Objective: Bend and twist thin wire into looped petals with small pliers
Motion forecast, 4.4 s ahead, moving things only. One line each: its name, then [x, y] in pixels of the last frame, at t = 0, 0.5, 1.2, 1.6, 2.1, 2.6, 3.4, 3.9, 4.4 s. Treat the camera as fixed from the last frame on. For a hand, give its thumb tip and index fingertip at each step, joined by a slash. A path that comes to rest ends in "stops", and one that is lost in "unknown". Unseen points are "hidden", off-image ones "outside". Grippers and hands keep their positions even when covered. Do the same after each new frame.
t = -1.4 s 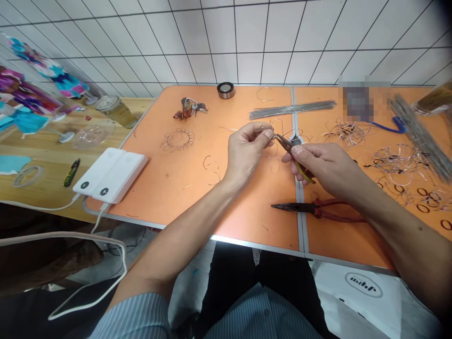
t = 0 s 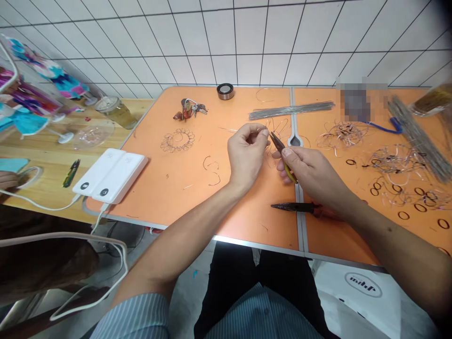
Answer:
yellow-handled small pliers: [283, 153] [283, 153] [284, 151] [299, 143] [297, 142] [298, 142] [289, 151] [288, 150] [293, 147]
thin wire piece with looped petals: [270, 135] [271, 135] [271, 135] [272, 145] [280, 152] [279, 154] [268, 153] [270, 152] [272, 153]
left hand: [268, 128]/[267, 133] [270, 127]/[270, 134] [275, 124]/[269, 134] [269, 127]/[266, 131] [281, 137]/[279, 140] [281, 138]/[275, 139] [260, 114]/[277, 137] [264, 114]/[283, 137] [273, 115]/[278, 138]
right hand: [281, 147]/[275, 164] [278, 147]/[274, 163] [277, 143]/[279, 165] [283, 149]/[286, 155] [287, 145]/[288, 152] [289, 146]/[283, 148] [272, 158]/[281, 162] [273, 158]/[280, 162] [278, 152]/[281, 159]

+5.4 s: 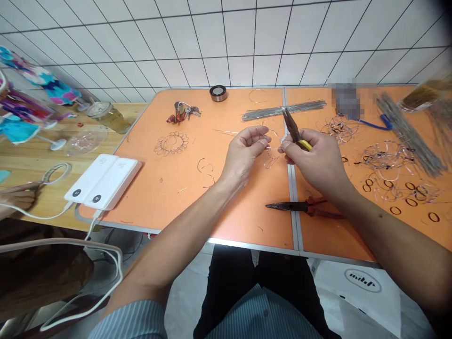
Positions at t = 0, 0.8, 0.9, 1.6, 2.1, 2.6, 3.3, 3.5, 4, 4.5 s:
yellow-handled small pliers: [298, 139] [295, 140] [299, 138] [298, 139] [296, 139] [293, 143] [294, 141] [291, 148] [298, 142] [312, 130]
thin wire piece with looped petals: [273, 151] [272, 152] [271, 153] [272, 152] [272, 151] [271, 153] [268, 155] [264, 158] [273, 155] [277, 152]
left hand: [269, 139]/[268, 131] [281, 131]/[266, 144] [279, 132]/[264, 143] [277, 140]/[274, 144] [274, 140]/[275, 144] [278, 139]/[274, 150] [273, 135]/[265, 143] [272, 135]/[263, 145] [282, 130]/[271, 142] [302, 163]/[286, 145]
right hand: [283, 145]/[282, 150] [280, 149]/[280, 150] [282, 146]/[279, 143] [282, 149]/[278, 145] [280, 146]/[277, 146] [279, 147]/[279, 151] [280, 149]/[278, 145] [278, 155]/[271, 153] [284, 146]/[278, 149] [297, 135]/[291, 133]

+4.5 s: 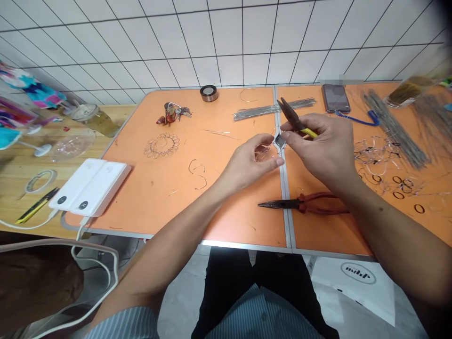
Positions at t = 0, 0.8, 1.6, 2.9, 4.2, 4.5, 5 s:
yellow-handled small pliers: [299, 127] [292, 130] [286, 135] [283, 135] [279, 137] [277, 138] [275, 143]
thin wire piece with looped petals: [267, 151] [266, 164] [267, 167] [265, 169] [261, 171] stops
left hand: [291, 161]/[276, 143] [275, 145]/[274, 150] [272, 151]/[272, 148] [281, 152]/[272, 151] [275, 158]/[269, 154] [270, 158]/[268, 155] [271, 160]/[268, 152]
right hand: [286, 132]/[280, 131] [278, 140]/[276, 138] [277, 143]/[274, 145] [271, 145]/[272, 145] [268, 148]/[270, 149] stops

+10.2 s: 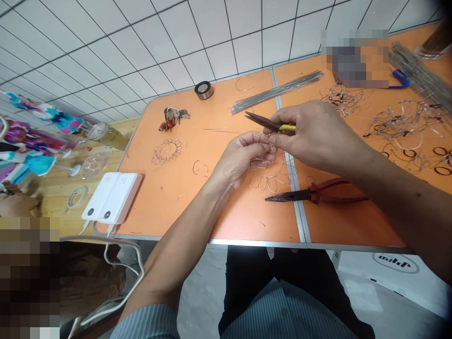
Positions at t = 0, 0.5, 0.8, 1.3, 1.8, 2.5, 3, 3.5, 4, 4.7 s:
thin wire piece with looped petals: [266, 164] [267, 168] [267, 168] [267, 169] [266, 168] [268, 169] [268, 166] [266, 166] [264, 163] [262, 153]
left hand: [274, 146]/[269, 143] [270, 144]/[272, 138] [266, 149]/[266, 146] [265, 152]/[269, 141] [267, 160]/[271, 144] [273, 156]/[270, 147] [277, 140]/[269, 141] [269, 143]/[269, 143] [262, 135]/[259, 141] [259, 138]/[249, 139]
right hand: [265, 135]/[266, 137] [271, 136]/[266, 139] [272, 138]/[266, 139] [265, 138]/[267, 143] [264, 138]/[267, 145] [269, 142]/[273, 147] [267, 137]/[270, 141] [270, 137]/[266, 144] [272, 138]/[267, 145] [276, 133]/[269, 140]

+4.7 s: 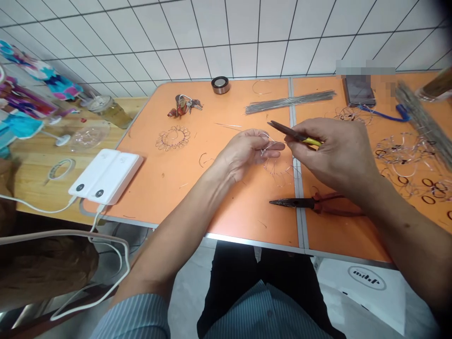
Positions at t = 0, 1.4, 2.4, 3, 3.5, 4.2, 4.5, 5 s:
thin wire piece with looped petals: [275, 157] [274, 147] [277, 148] [277, 150] [277, 151] [278, 151] [277, 151] [275, 151]
left hand: [275, 142]/[266, 141] [277, 134]/[273, 129] [283, 136]/[275, 131] [280, 135]/[276, 129] [285, 133]/[275, 130] [283, 141]/[279, 126] [285, 136]/[276, 127] [280, 135]/[273, 130]
right hand: [295, 140]/[286, 146] [288, 139]/[284, 138] [289, 139]/[285, 140] [289, 141]/[284, 145] [290, 139]/[285, 141] [291, 140]/[282, 138] [290, 142]/[281, 140] [288, 143]/[279, 140]

